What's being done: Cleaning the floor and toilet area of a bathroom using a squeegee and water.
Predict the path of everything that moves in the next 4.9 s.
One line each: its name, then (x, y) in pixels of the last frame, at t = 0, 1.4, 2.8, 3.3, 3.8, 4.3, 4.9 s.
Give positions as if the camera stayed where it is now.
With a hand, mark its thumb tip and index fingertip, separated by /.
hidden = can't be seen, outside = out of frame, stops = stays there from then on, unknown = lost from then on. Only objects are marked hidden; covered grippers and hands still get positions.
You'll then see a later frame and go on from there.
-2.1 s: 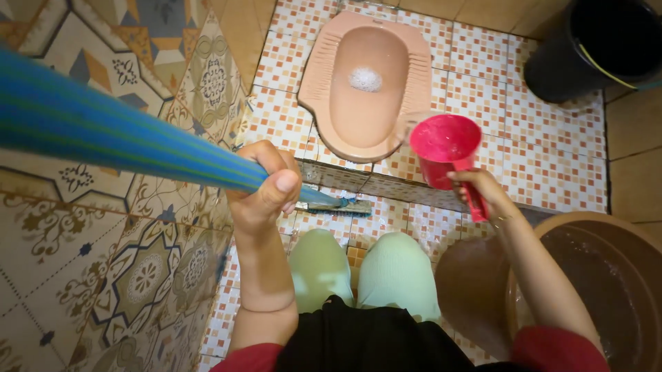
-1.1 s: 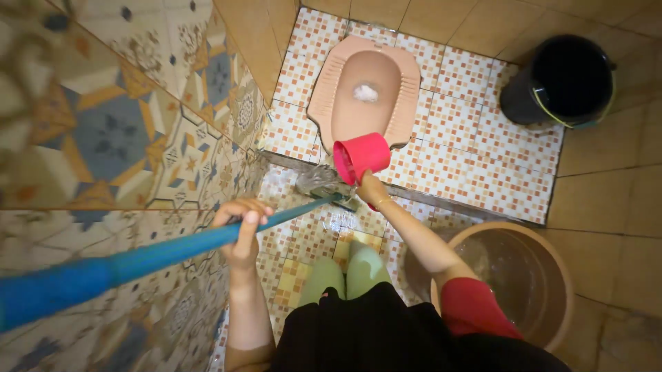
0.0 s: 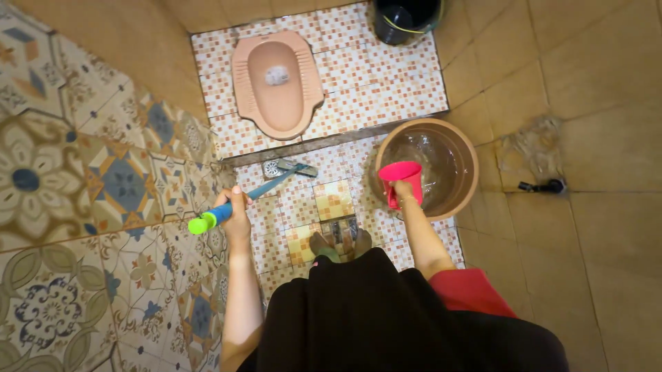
blue long-handled floor brush: (251, 194) (287, 205) (334, 184) (344, 206) (352, 212) (305, 207) (294, 199)
pink plastic water dipper: (400, 182) (408, 163) stops
black water tap: (546, 187) (540, 199) (528, 201) stops
left hand: (236, 187)/(240, 203) (256, 206)/(263, 221) (354, 190)/(346, 181) (375, 209)/(366, 211) (386, 227)/(375, 225) (342, 224)/(342, 218) (331, 214)/(323, 212)
right hand: (390, 178)/(388, 179) (542, 196)/(559, 207) (410, 213)/(412, 172) (416, 219)/(417, 233) (410, 235)/(416, 256) (363, 229)/(367, 247) (325, 235)/(329, 236)

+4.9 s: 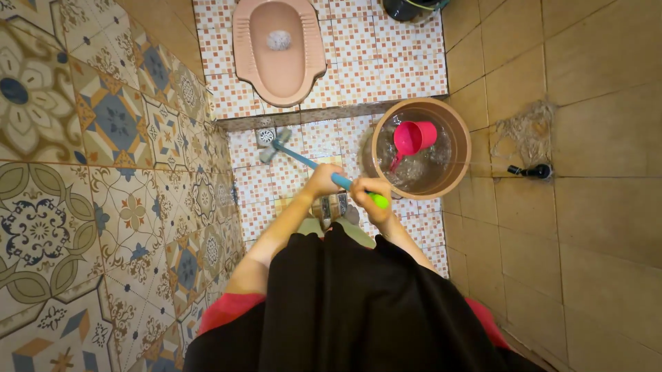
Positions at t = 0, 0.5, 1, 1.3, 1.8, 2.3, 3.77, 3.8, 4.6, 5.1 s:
blue long-handled floor brush: (319, 168) (371, 185) (353, 186) (366, 188) (358, 193) (330, 185) (324, 181) (317, 180) (360, 190) (372, 199)
left hand: (350, 184)/(342, 183) (389, 204)/(386, 201) (375, 203)/(374, 201) (385, 206)/(385, 202) (378, 206)/(376, 203) (358, 201)/(356, 200) (349, 193)/(347, 193) (345, 193)/(343, 193) (378, 210)/(378, 207) (381, 216)/(381, 212)
right hand: (362, 198)/(362, 201) (412, 210)/(407, 223) (409, 211)/(402, 225) (412, 212)/(407, 226) (406, 216)/(400, 229) (392, 209)/(387, 221) (375, 200)/(372, 212) (371, 200)/(369, 213) (416, 223)/(413, 239) (410, 230)/(403, 245)

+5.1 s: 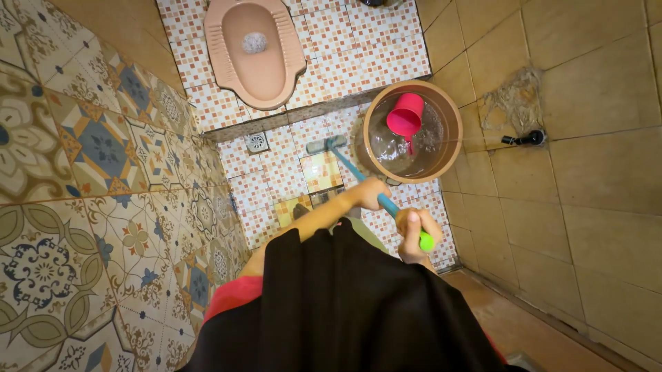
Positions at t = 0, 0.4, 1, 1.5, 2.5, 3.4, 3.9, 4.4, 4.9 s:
blue long-handled floor brush: (370, 187) (352, 188) (351, 168) (374, 141) (357, 156) (431, 97) (399, 115) (369, 112) (373, 88)
left hand: (381, 204)/(380, 200) (371, 202)/(369, 198) (377, 174)/(372, 173) (389, 141)/(384, 142) (374, 150)/(367, 149) (432, 109)/(426, 110) (407, 126)/(401, 123) (382, 117)/(378, 119) (384, 102)/(381, 101)
right hand: (411, 211)/(407, 228) (408, 198)/(406, 215) (400, 157)/(409, 171) (424, 114)/(430, 125) (421, 126)/(425, 133) (513, 61)/(519, 73) (473, 83)/(473, 94) (442, 78)/(449, 88) (433, 41)/(441, 55)

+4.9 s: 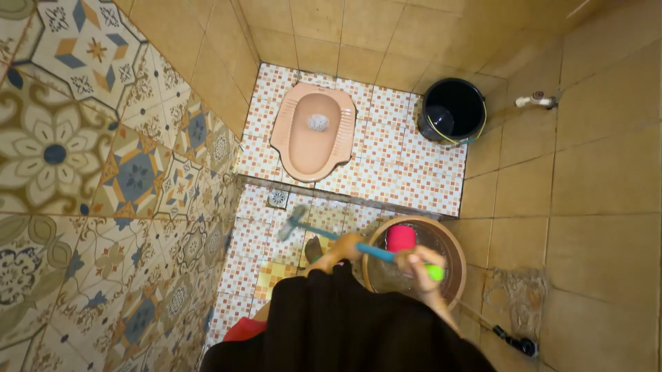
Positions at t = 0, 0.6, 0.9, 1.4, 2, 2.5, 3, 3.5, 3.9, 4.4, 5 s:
blue long-handled floor brush: (353, 244) (340, 219) (340, 215) (343, 218) (331, 220) (342, 229) (344, 227) (325, 226) (342, 239) (343, 282) (305, 285)
left hand: (366, 252)/(364, 247) (356, 232)/(354, 230) (356, 230)/(354, 227) (357, 235)/(355, 233) (350, 233)/(348, 232) (354, 239)/(352, 236) (357, 237)/(355, 234) (339, 237)/(337, 233) (355, 241)/(354, 239) (357, 274)/(354, 273) (329, 268)/(327, 269)
right hand: (411, 255)/(414, 268) (396, 231)/(397, 245) (391, 221)/(395, 239) (403, 233)/(400, 250) (392, 237)/(394, 252) (397, 239)/(398, 254) (389, 239)/(394, 256) (358, 234)/(361, 246) (393, 241)/(402, 253) (398, 288)/(407, 297) (346, 296)/(358, 307)

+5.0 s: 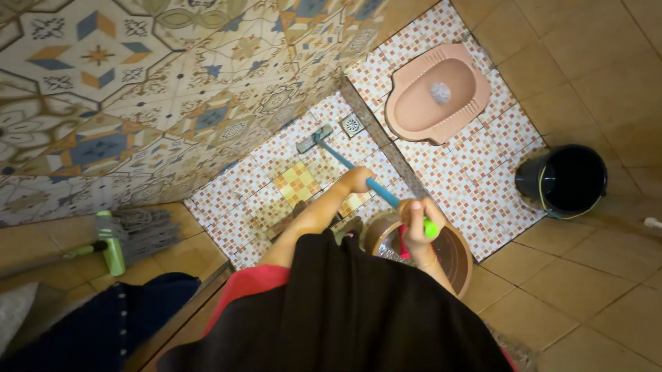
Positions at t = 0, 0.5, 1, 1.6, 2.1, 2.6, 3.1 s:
blue long-handled floor brush: (362, 177) (287, 201) (300, 173) (324, 149) (278, 165) (256, 186) (292, 156)
left hand: (374, 188)/(371, 186) (311, 205)/(309, 205) (320, 180)/(321, 178) (341, 164)/(341, 162) (301, 176)/(296, 176) (278, 188)/(277, 190) (310, 164)/(306, 166)
right hand: (416, 203)/(414, 220) (342, 195)/(346, 211) (352, 157)/(358, 173) (364, 109)/(376, 123) (309, 122)/(320, 133) (292, 146)/(297, 153) (334, 107)/(345, 118)

